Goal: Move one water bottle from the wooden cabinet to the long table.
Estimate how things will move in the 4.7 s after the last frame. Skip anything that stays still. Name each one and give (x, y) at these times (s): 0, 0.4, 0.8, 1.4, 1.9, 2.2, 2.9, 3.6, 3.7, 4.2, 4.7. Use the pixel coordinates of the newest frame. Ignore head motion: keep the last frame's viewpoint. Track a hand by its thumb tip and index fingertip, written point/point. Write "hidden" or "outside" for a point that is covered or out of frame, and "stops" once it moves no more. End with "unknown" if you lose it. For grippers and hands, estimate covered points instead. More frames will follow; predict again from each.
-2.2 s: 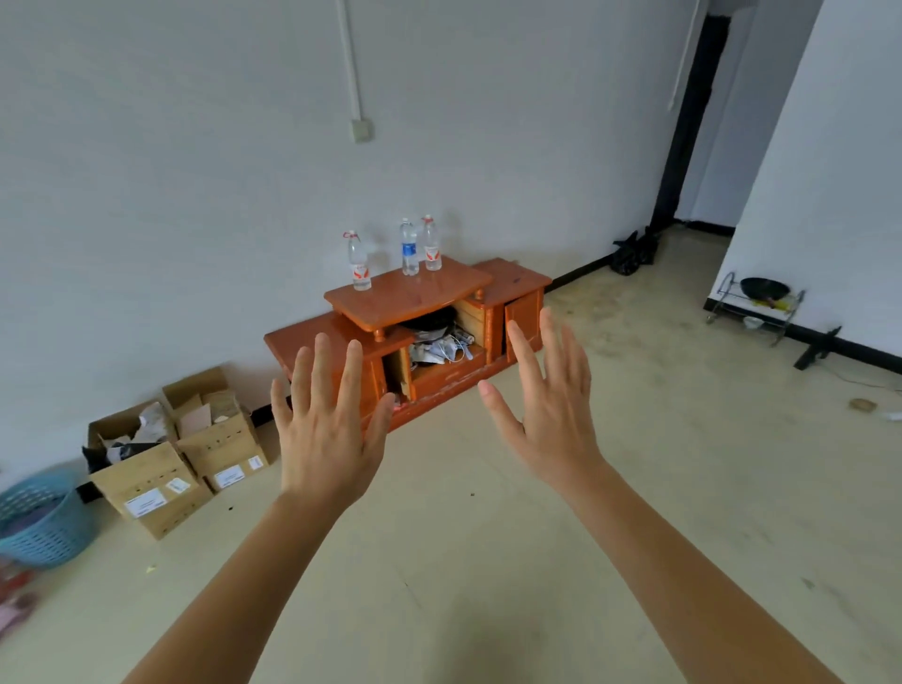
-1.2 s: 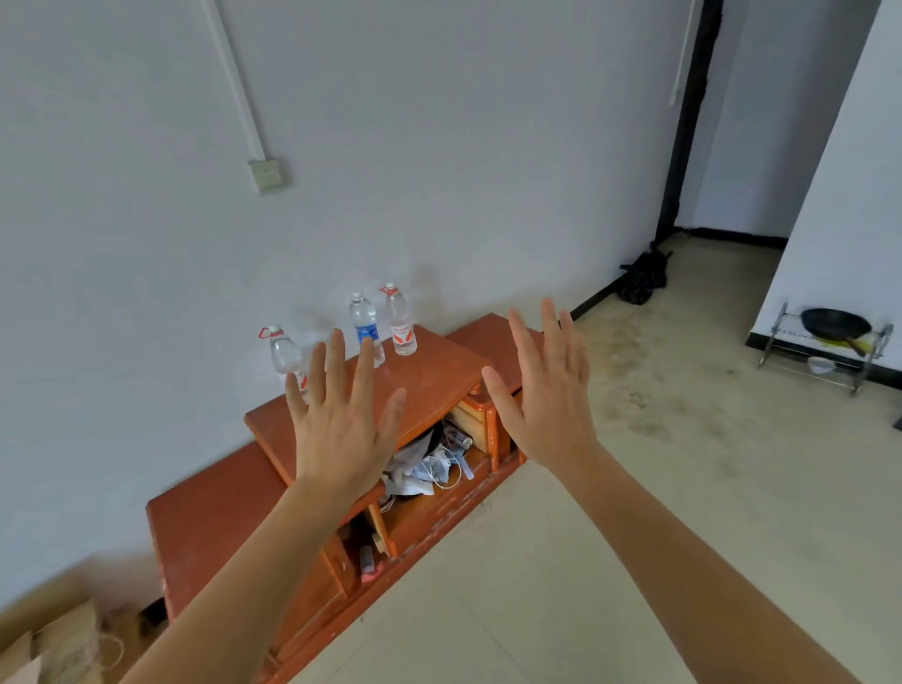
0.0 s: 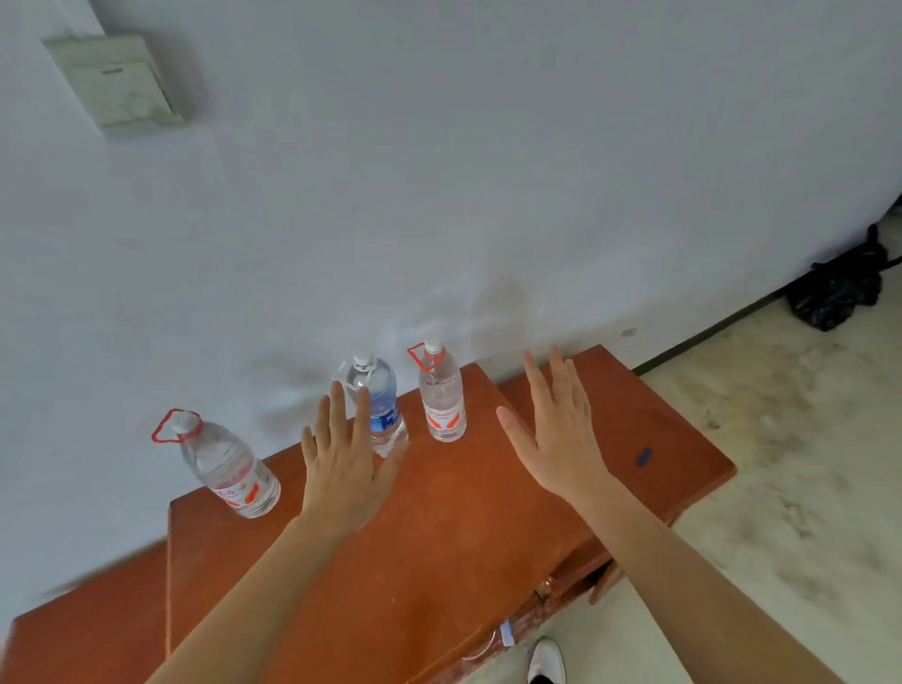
clear water bottle with red-and-white label and red handle: (441, 394) (441, 394) (450, 400) (520, 429) (476, 502) (474, 502) (444, 504) (66, 630) outside hidden hidden
left hand: (402, 436)/(359, 384) (421, 387)/(376, 353) (427, 424)/(394, 389) (496, 429)/(481, 392) (464, 496)/(446, 459) (469, 500)/(451, 450) (439, 509)/(418, 460) outside outside unknown
right hand: (503, 404)/(530, 348) (434, 337)/(441, 305) (457, 355)/(461, 353) (560, 395)/(564, 400) (547, 451)/(548, 438) (473, 493)/(474, 444) (459, 504)/(446, 447) (141, 640)/(34, 561) outside unknown

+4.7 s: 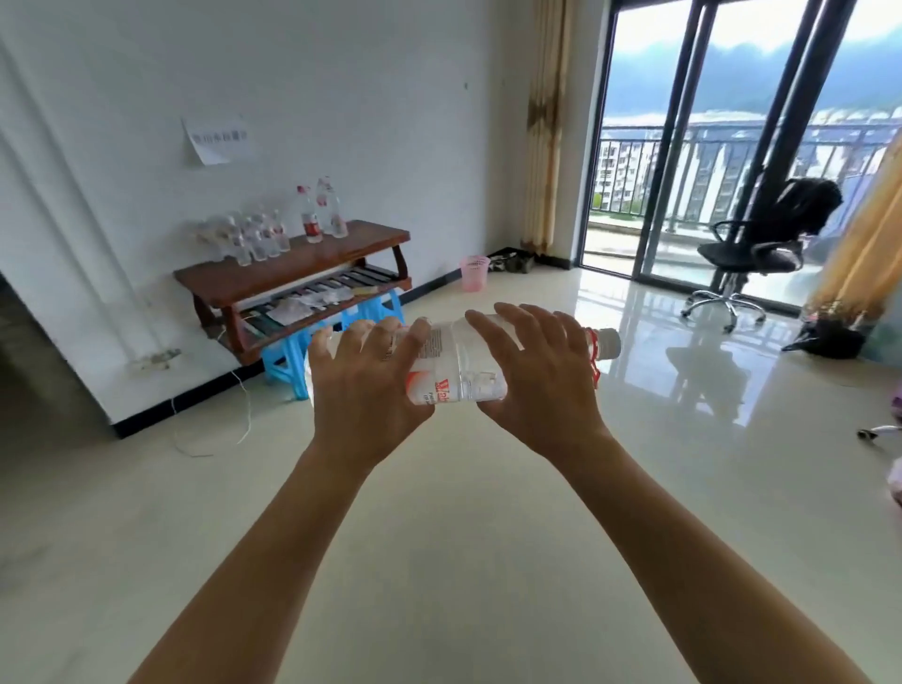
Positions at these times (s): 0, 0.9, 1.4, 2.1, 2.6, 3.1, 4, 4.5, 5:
clear water bottle with red-and-white label and red handle: (455, 362) (334, 211) (358, 187) (346, 169) (357, 174) (353, 193) (337, 203) stops
left hand: (430, 397)/(412, 324) (327, 240)/(313, 200) (350, 205)/(344, 179) (341, 184)/(334, 164) (353, 187)/(348, 172) (353, 203)/(342, 195) (349, 219)/(337, 220) (347, 219)/(337, 220) (317, 184)/(313, 183)
right hand: (469, 391)/(482, 313) (348, 237)/(342, 196) (364, 205)/(364, 178) (349, 184)/(348, 163) (358, 185)/(360, 169) (366, 188)/(378, 191) (332, 191)/(333, 190) (330, 192)/(332, 191) (340, 173)/(342, 169)

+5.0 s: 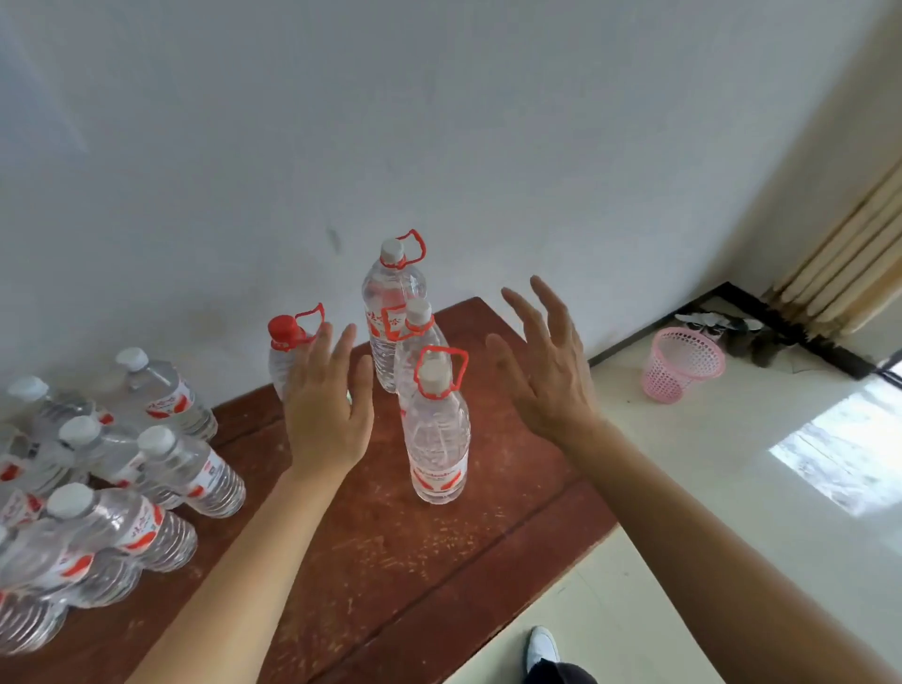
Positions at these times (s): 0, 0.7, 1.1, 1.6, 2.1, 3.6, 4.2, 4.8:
left hand: (364, 357)/(351, 325) outside unknown

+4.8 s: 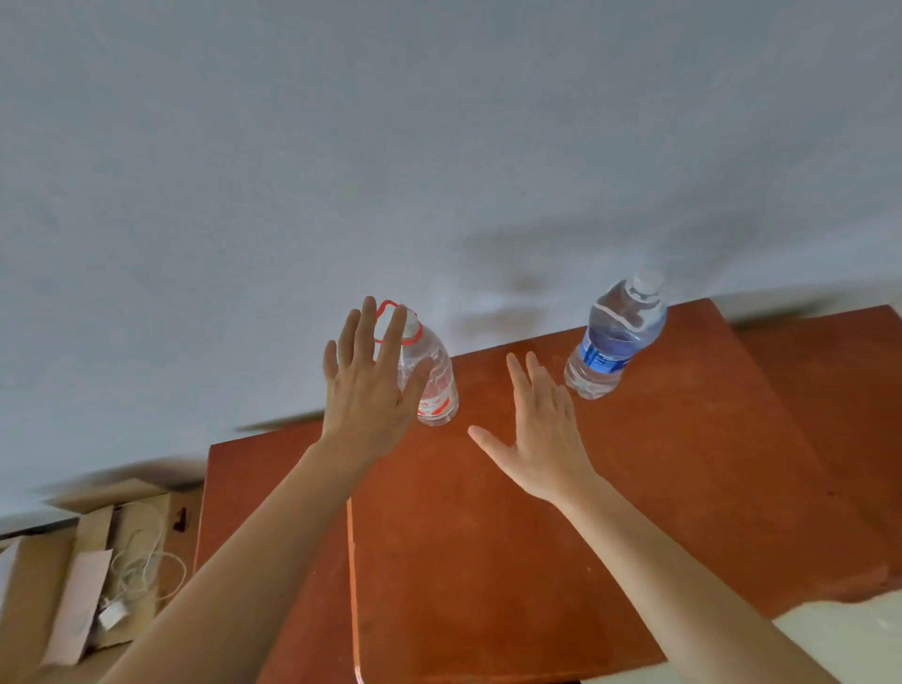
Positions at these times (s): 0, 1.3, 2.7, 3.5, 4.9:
clear water bottle with red-and-white label and red handle: (427, 372) (452, 482) (457, 609) hidden hidden
left hand: (425, 355)/(398, 306) (388, 485)/(376, 463) (449, 664)/(452, 577) unknown
right hand: (470, 420)/(514, 351) (461, 517)/(475, 450) (489, 682)/(500, 597) unknown

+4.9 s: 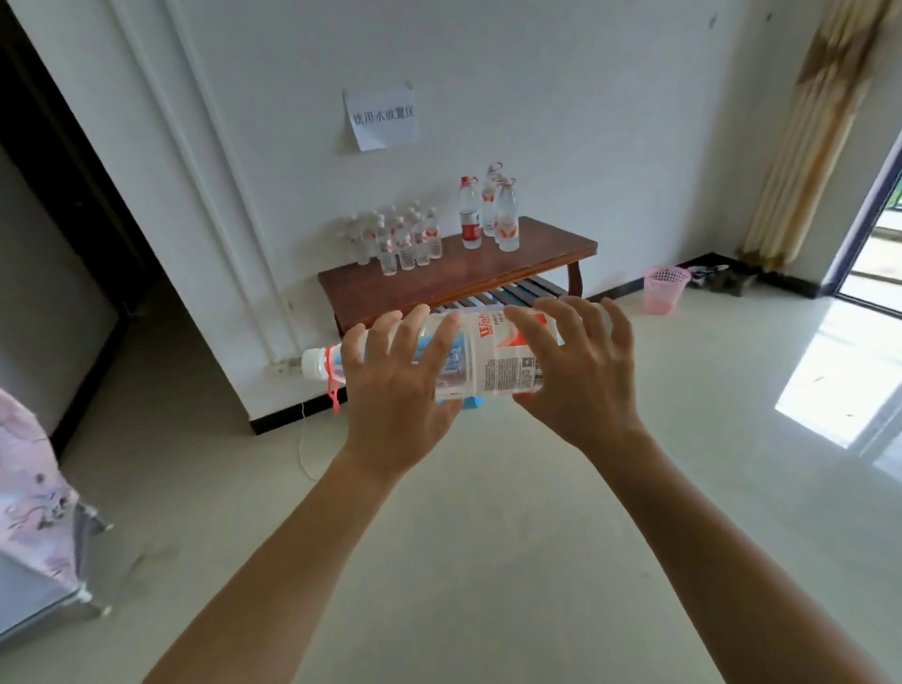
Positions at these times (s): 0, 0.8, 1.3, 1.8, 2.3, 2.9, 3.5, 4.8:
clear water bottle with red-and-white label and red handle: (465, 354) (404, 215) (477, 197) (477, 188) (478, 215) (486, 217) (487, 222) hidden
left hand: (455, 391)/(440, 318) (402, 226)/(390, 188) (474, 201)/(470, 170) (466, 171)/(462, 188) (466, 185)/(469, 191) (490, 188)/(490, 194) (454, 227)/(443, 237) (252, 450)/(192, 524)
right hand: (511, 371)/(519, 309) (422, 223)/(422, 183) (492, 203)/(494, 172) (490, 187)/(496, 169) (482, 228)/(492, 216) (483, 234)/(490, 225) (477, 244)/(486, 240) (95, 428)/outside

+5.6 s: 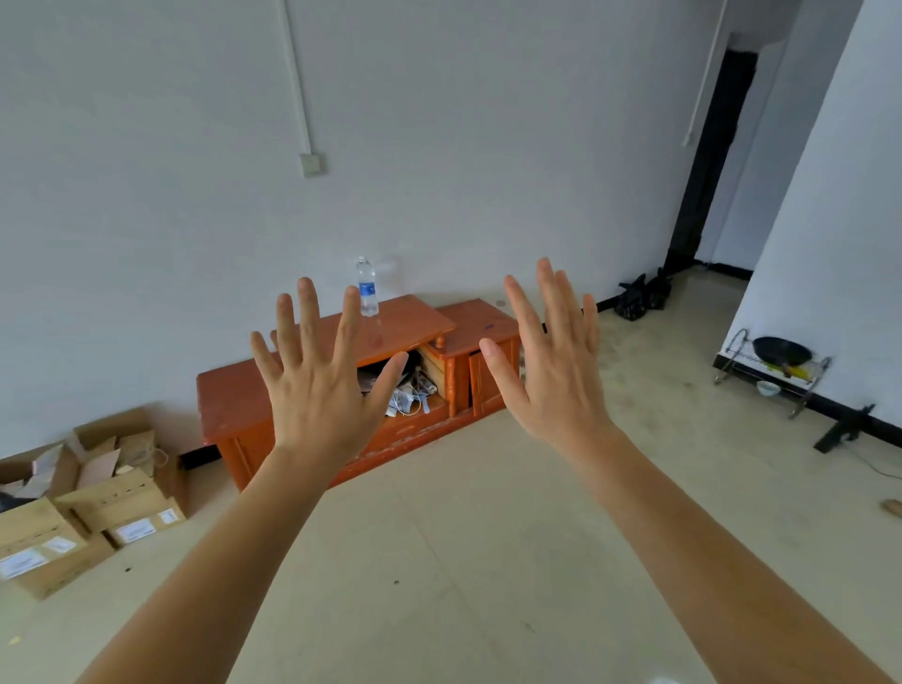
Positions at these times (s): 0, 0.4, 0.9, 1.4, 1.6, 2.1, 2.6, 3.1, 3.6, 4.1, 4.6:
clear water bottle with blue label: (366, 288) (366, 288) (366, 288) (366, 288) (366, 288) (366, 288) (363, 289) (344, 330) (348, 339) (369, 352) (324, 357)
left hand: (398, 356)/(347, 290) (412, 297)/(389, 254) (381, 250)/(367, 221) (356, 230)/(347, 218) (365, 235)/(355, 225) (378, 259)/(370, 247) (364, 272)/(360, 271) (345, 318)/(325, 313) (345, 329)/(333, 321) (368, 338)/(356, 334) (339, 344)/(315, 335)
right hand: (488, 335)/(513, 274) (467, 277)/(483, 243) (420, 223)/(431, 197) (386, 230)/(393, 211) (392, 238)/(400, 220) (390, 276)/(396, 266) (365, 302)/(369, 288) (354, 316)/(348, 308) (356, 324)/(346, 315) (379, 334)/(367, 327) (339, 333)/(321, 327)

